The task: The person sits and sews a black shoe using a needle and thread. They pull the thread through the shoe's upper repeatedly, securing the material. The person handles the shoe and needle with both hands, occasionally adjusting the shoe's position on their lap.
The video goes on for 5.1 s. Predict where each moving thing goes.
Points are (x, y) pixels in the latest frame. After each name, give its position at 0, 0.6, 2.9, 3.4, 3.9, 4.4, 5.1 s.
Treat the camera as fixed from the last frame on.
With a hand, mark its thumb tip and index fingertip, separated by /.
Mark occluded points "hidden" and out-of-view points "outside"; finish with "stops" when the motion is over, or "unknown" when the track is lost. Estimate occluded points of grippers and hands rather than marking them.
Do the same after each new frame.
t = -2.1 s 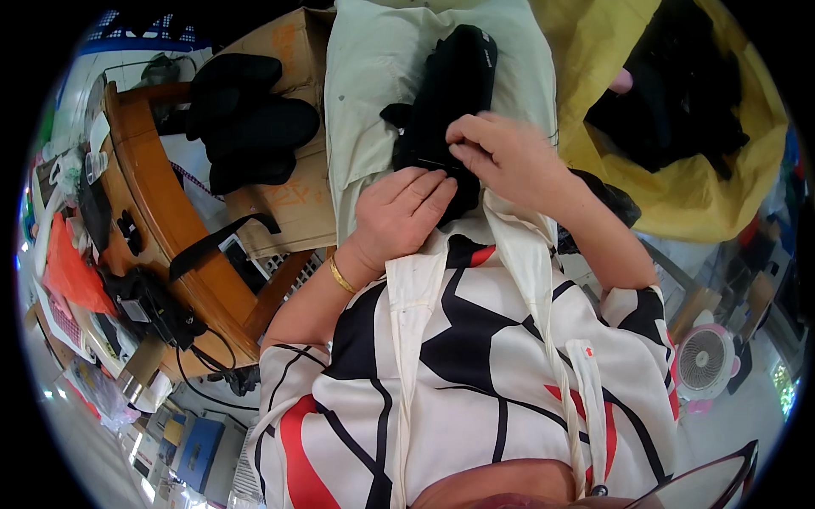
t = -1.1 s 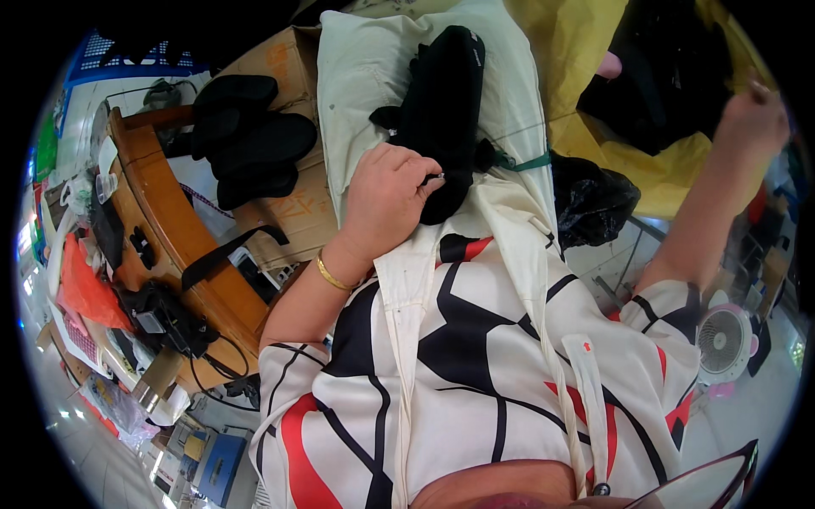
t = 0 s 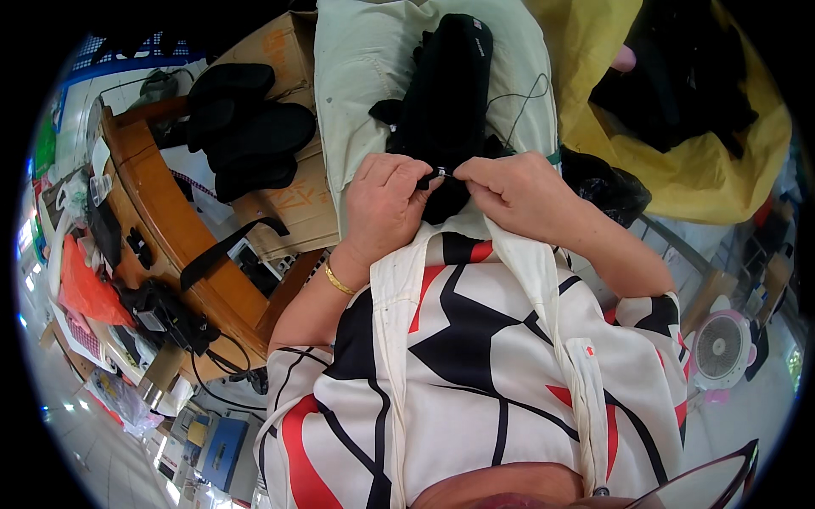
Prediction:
black cloth shoe: (446, 115) (444, 115) (447, 114) (438, 110) (437, 115) (438, 109) (389, 120)
sewing needle with black thread: (450, 176) (447, 176) (711, 34) (421, 127) (437, 91) (460, 106) (588, 114)
left hand: (432, 180)/(428, 168) (431, 180)/(426, 170) (421, 187)/(428, 168) (415, 180)/(420, 166) (425, 176)/(416, 161) (415, 189)/(383, 180) (371, 32)/(371, 25)

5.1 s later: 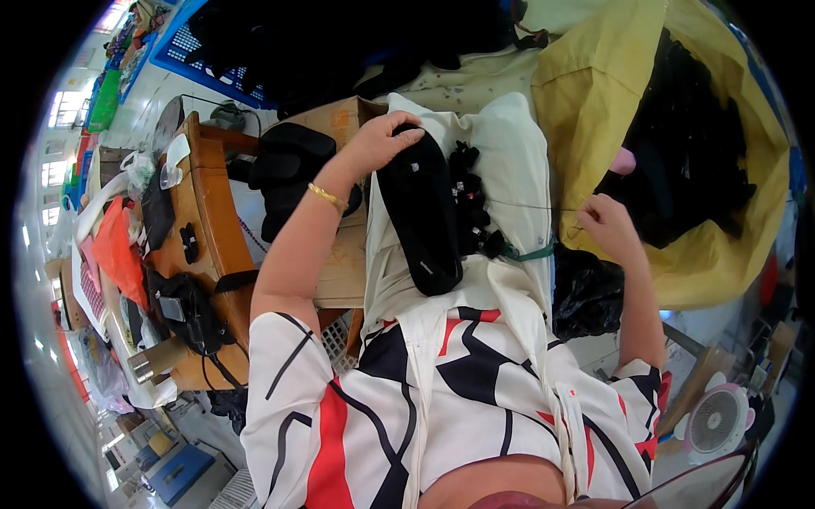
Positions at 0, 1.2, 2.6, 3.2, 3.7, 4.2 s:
sewing needle with black thread: (577, 211) (432, 194) (529, 169) (460, 184) (411, 177) (407, 180)
left hand: (416, 134)/(417, 128) (402, 178)/(398, 174) (415, 179)/(404, 166) (408, 163)/(393, 160) (400, 168)/(398, 171) (396, 169)/(396, 174)
right hand: (581, 212)/(590, 217) (426, 204)/(444, 203) (516, 187)/(518, 184) (465, 187)/(462, 185) (426, 193)/(424, 190) (419, 194)/(421, 188)

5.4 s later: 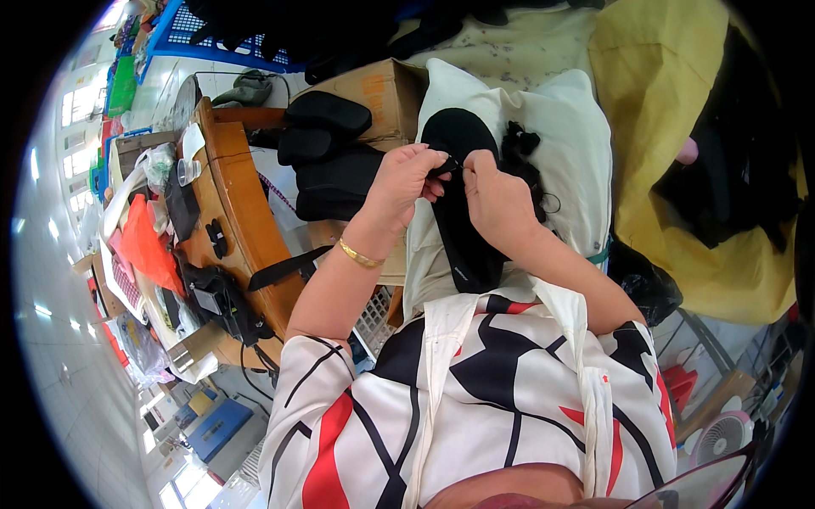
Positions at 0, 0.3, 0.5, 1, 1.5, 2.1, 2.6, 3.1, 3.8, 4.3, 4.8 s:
black cloth shoe: (458, 204) (464, 207) (464, 212) (470, 202) (471, 204) (467, 205) (457, 206) (475, 271) (490, 258) stops
sewing needle with black thread: (460, 167) (449, 152) (450, 150) (746, 159) (498, 159) (502, 152) (463, 185) (548, 228) (638, 260) (491, 236) (488, 242)
left hand: (443, 153)/(442, 163) (447, 159)/(450, 166) (451, 158)/(452, 164) (452, 152)/(447, 165) (446, 168)/(451, 153) (450, 176)/(447, 152) (439, 170)/(448, 144) (473, 233)/(495, 197) (481, 262)/(474, 261) (493, 240)/(488, 244) (482, 238)/(481, 240)
right hand: (469, 176)/(476, 170) (468, 156)/(472, 151) (459, 137)/(463, 141) (765, 163)/(763, 167) (505, 169)/(509, 159) (520, 127)/(518, 147) (478, 193)/(474, 214) (549, 224)/(555, 222) (639, 269)/(647, 267) (509, 242)/(512, 239) (512, 243)/(509, 241)

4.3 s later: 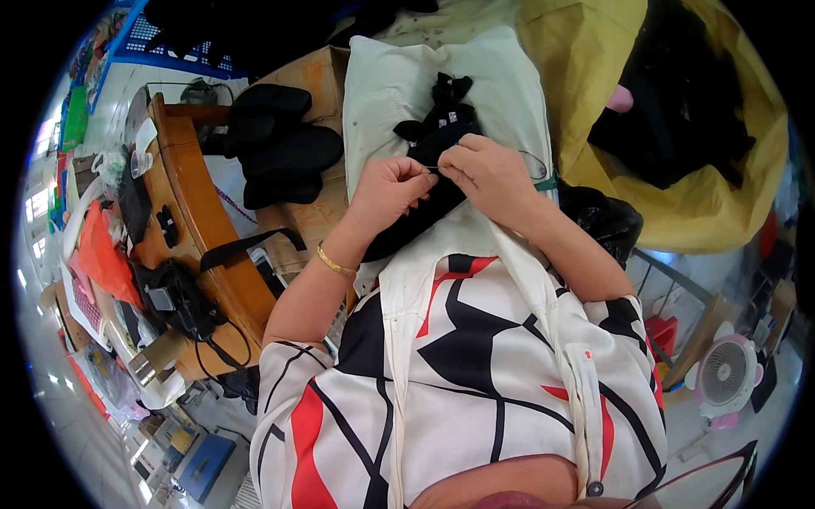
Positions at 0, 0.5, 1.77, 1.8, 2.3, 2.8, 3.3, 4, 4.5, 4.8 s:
black cloth shoe: (430, 204) (430, 200) (442, 183) (443, 182) (439, 186) (440, 183) (443, 191) (435, 198) (448, 183) (448, 181)
sewing needle with black thread: (432, 168) (430, 178) (654, 156) (659, 155) (696, 179) (491, 181) (449, 175) (437, 178) (553, 126) (657, 141)
left hand: (435, 177)/(431, 183) (424, 176)/(424, 180) (426, 171)/(398, 184) (428, 165)/(400, 181) (431, 163)/(420, 141) (427, 173)/(400, 180) (437, 182)/(431, 193) (423, 173)/(428, 179) stops
right hand: (451, 172)/(453, 169) (454, 175)/(451, 173) (659, 154)/(655, 156) (661, 153)/(657, 155) (705, 176)/(703, 177) (494, 189)/(501, 183) (468, 181)/(466, 173) (450, 176)/(451, 172) (565, 118)/(555, 119) (655, 140)/(651, 145)

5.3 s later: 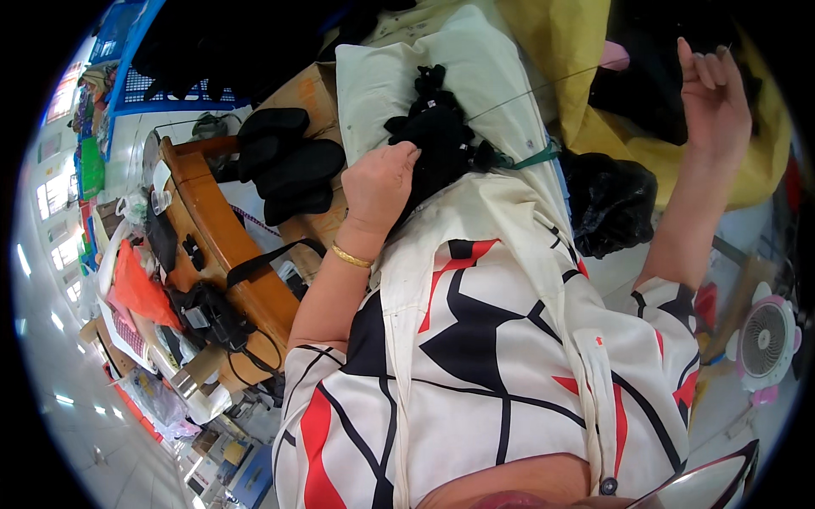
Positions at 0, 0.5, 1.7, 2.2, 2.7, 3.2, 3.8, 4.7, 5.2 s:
black cloth shoe: (428, 165) (428, 169) (427, 170) (426, 169) (417, 183) (414, 186) (422, 175) (402, 162) (393, 148)
sewing needle with black thread: (721, 51) (699, 12) hidden hidden hidden hidden hidden (679, 84) (410, 121)
small thread snips: hidden hidden hidden hidden (437, 162) (435, 159) (477, 183) hidden hidden
left hand: (416, 153)/(412, 151) (418, 145)/(413, 143) (414, 140)/(408, 143) (413, 142)/(407, 145) (415, 140)/(417, 142) (417, 140)/(417, 145) (405, 140)/(408, 141) (417, 193)/(411, 176) (425, 184)/(412, 178)

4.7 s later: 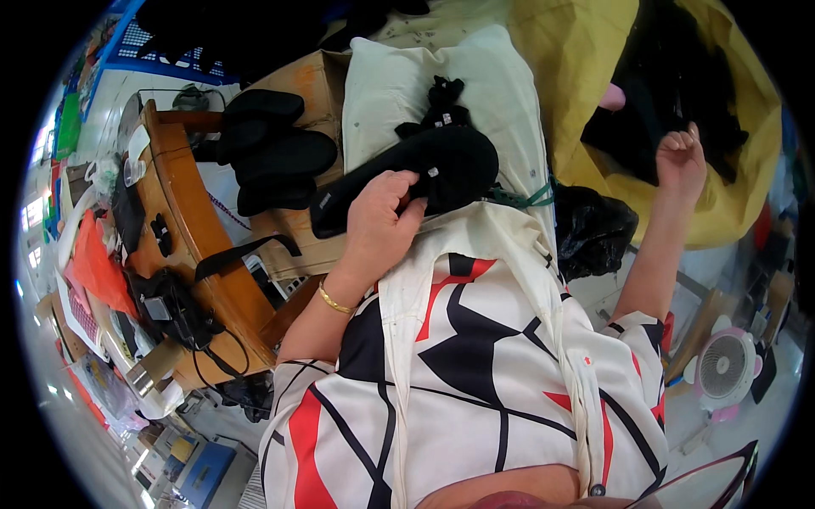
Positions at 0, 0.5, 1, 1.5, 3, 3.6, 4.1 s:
black cloth shoe: (410, 171) (400, 155) (401, 155) hidden hidden hidden hidden
sewing needle with black thread: (675, 137) (426, 130) (457, 129) (631, 97) (471, 127) (457, 148) (452, 176)
left hand: (421, 204)/(416, 186) (425, 196)/(412, 188) (422, 178)/(404, 181) (452, 152)/(451, 146) (419, 126)/(430, 133) (438, 173)/(441, 165) (433, 187)/(439, 167)
right hand: (691, 131)/(690, 117) (427, 165)/(437, 150) (446, 139)/(468, 140) (653, 88)/(638, 81) (473, 142)/(475, 132) (471, 145)/(468, 147) (476, 177)/(467, 173)

